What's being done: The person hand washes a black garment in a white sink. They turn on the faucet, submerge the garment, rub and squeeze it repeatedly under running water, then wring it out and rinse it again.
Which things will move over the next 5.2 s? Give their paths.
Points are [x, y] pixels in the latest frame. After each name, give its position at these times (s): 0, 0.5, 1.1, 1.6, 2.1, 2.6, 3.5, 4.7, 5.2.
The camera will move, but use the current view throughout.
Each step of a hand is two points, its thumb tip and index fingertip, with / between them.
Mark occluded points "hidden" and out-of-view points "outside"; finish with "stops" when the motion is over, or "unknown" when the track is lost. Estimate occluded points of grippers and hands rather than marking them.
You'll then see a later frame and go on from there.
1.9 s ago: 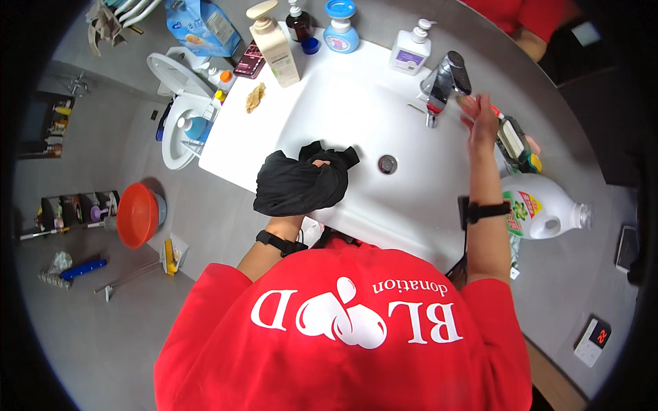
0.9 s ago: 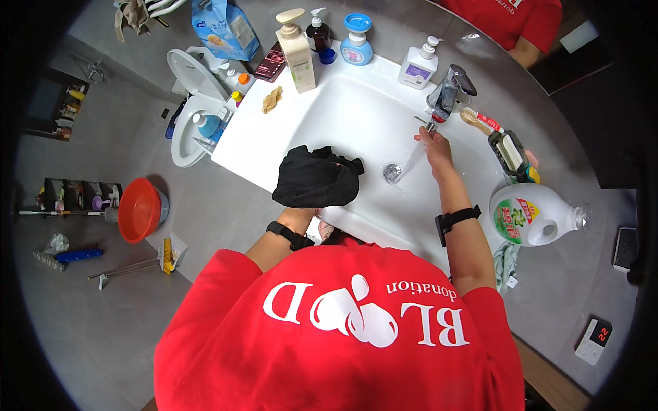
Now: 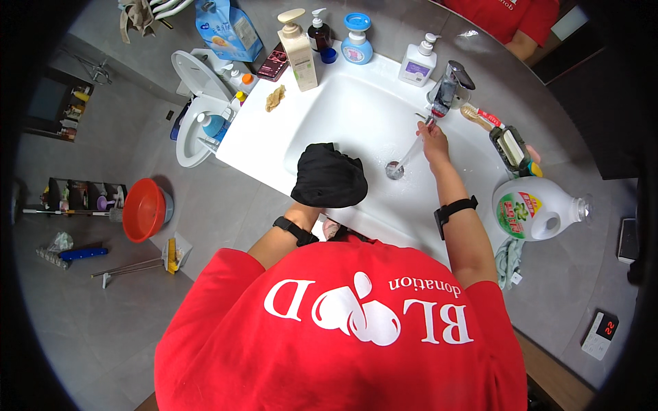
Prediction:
black garment: [329, 177] [329, 178] [332, 177] [334, 178] [335, 178] [340, 179] [354, 187] [351, 167] [363, 178]
left hand: [352, 168]/[344, 175] [352, 169]/[346, 173] [353, 169]/[345, 176] [353, 169]/[347, 174] [355, 173]/[350, 173] [359, 172]/[355, 174] [351, 165]/[329, 169] [303, 112]/[305, 105] [334, 143]/[333, 136]
right hand: [418, 121]/[419, 131] [414, 179]/[414, 187] [409, 213]/[412, 217] [411, 213]/[413, 215] [412, 214]/[413, 215] [411, 214]/[414, 216] [366, 216]/[371, 178] [408, 191]/[413, 177] [421, 197]/[427, 183]

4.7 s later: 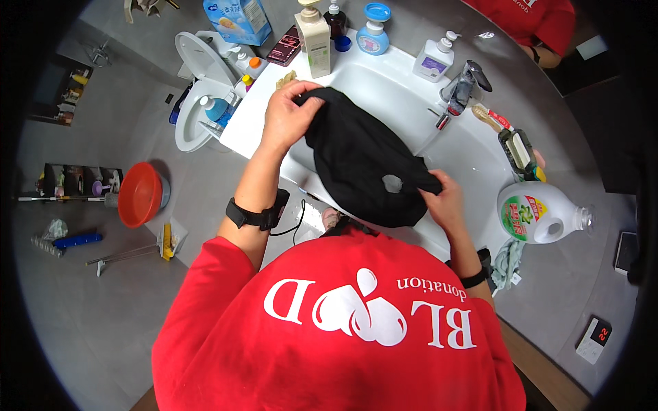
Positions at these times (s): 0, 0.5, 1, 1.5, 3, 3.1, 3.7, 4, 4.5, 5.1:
black garment: [365, 159] [373, 171] stops
left hand: [320, 99]/[321, 92] [345, 133]/[345, 126] [361, 186]/[364, 178] [361, 189]/[363, 179] [358, 188]/[360, 177] [359, 188]/[361, 177] [361, 189]/[362, 177] stops
right hand: [419, 187]/[425, 173] [429, 193]/[436, 179] [387, 200]/[400, 184] [385, 201]/[400, 185] [382, 200]/[398, 185] [382, 200]/[397, 185] [383, 201]/[400, 185] [384, 200]/[400, 185] [384, 200]/[398, 185] [389, 199]/[404, 184]

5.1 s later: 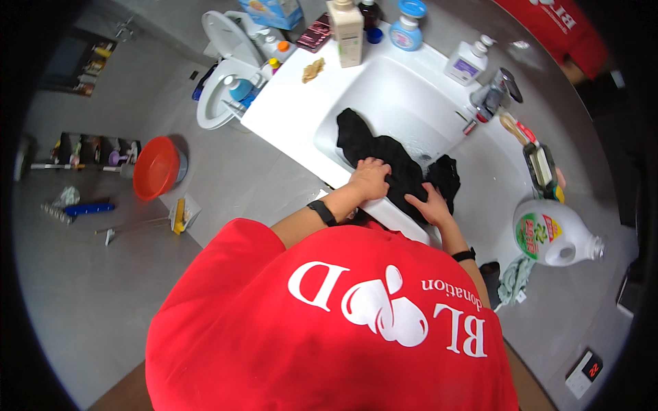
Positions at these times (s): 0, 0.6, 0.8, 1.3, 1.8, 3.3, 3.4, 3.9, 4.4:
black garment: [399, 170] [398, 168] [398, 167] [428, 191] [413, 192] [438, 202] [442, 206] [414, 198] [442, 202]
left hand: [384, 186]/[387, 174] [382, 185]/[385, 173] [382, 184]/[385, 173] [399, 141]/[392, 128] [406, 148]/[412, 136] [406, 137]/[412, 150] [403, 147]/[410, 156] [410, 160]/[403, 142] [418, 148]/[421, 151]
right hand: [406, 198]/[424, 184] [405, 198]/[425, 185] [406, 197]/[425, 187] [478, 201]/[482, 206] [430, 177]/[434, 166] [389, 167]/[391, 153] [396, 154]/[399, 149] [412, 181]/[416, 166] [393, 160]/[402, 153]

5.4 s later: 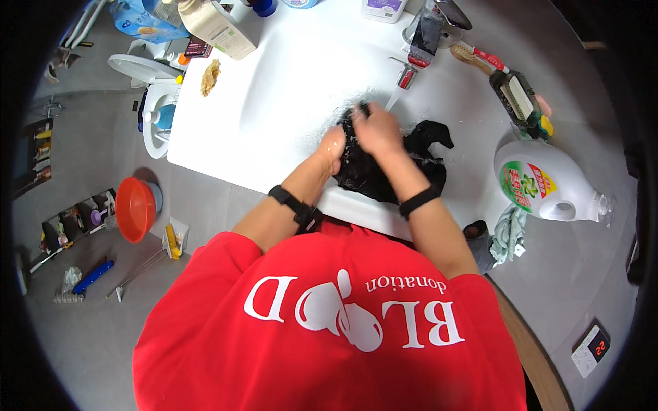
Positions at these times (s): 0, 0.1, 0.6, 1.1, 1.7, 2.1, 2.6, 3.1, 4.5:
black garment: [378, 166] [381, 162] [371, 150] [385, 163] [371, 153] [400, 156] [368, 155] [391, 153] [378, 157]
left hand: [352, 122]/[365, 131] [349, 120]/[357, 137] [342, 92]/[329, 96] [354, 121]/[362, 126] [350, 103]/[334, 105] [345, 100]/[361, 111] [339, 121]/[325, 110] [327, 90]/[352, 100] [349, 108]/[359, 116]
right hand: [356, 111]/[368, 108] [385, 112]/[396, 111] [371, 114]/[367, 95] [351, 113]/[358, 118] [371, 114]/[367, 96] [329, 145]/[334, 137] [373, 125]/[381, 106] [327, 165]/[312, 150] [370, 96]/[376, 100]

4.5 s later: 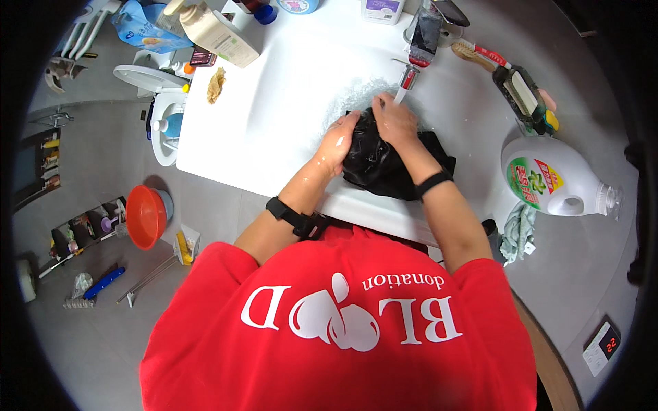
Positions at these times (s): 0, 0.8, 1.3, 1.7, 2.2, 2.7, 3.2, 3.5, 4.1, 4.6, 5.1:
black garment: [386, 159] [370, 162] [365, 97] [439, 158] [352, 133] [344, 144] [372, 154] [374, 145] [378, 139] [372, 153] [373, 144]
left hand: [354, 112]/[365, 118] [339, 127]/[360, 125] [287, 64]/[284, 38] unknown
right hand: [375, 99]/[381, 103] [374, 118]/[361, 94] [497, 13]/outside unknown

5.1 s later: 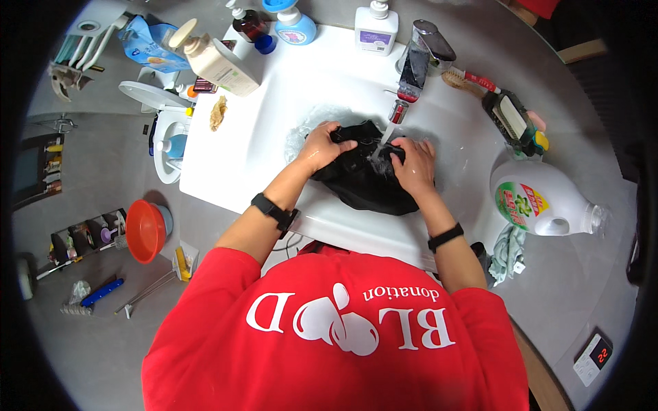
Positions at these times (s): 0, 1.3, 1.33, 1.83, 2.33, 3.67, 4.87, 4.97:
black garment: [366, 173] [355, 166] [356, 166] [364, 171] [377, 165] [373, 166] [378, 166] [383, 165]
left hand: [355, 147]/[345, 132] [285, 132]/[283, 125] [291, 134]/[287, 128] [342, 161]/[338, 135] [346, 134]/[362, 140] [346, 144]/[350, 133] [340, 133]/[349, 134] [356, 148]/[351, 141]
right hand: [392, 154]/[396, 141] [419, 153]/[430, 146] [415, 151]/[430, 146] [374, 159]/[370, 140] [332, 184]/[332, 155] [323, 178]/[332, 145] [323, 172]/[331, 146] [323, 153]/[336, 133]

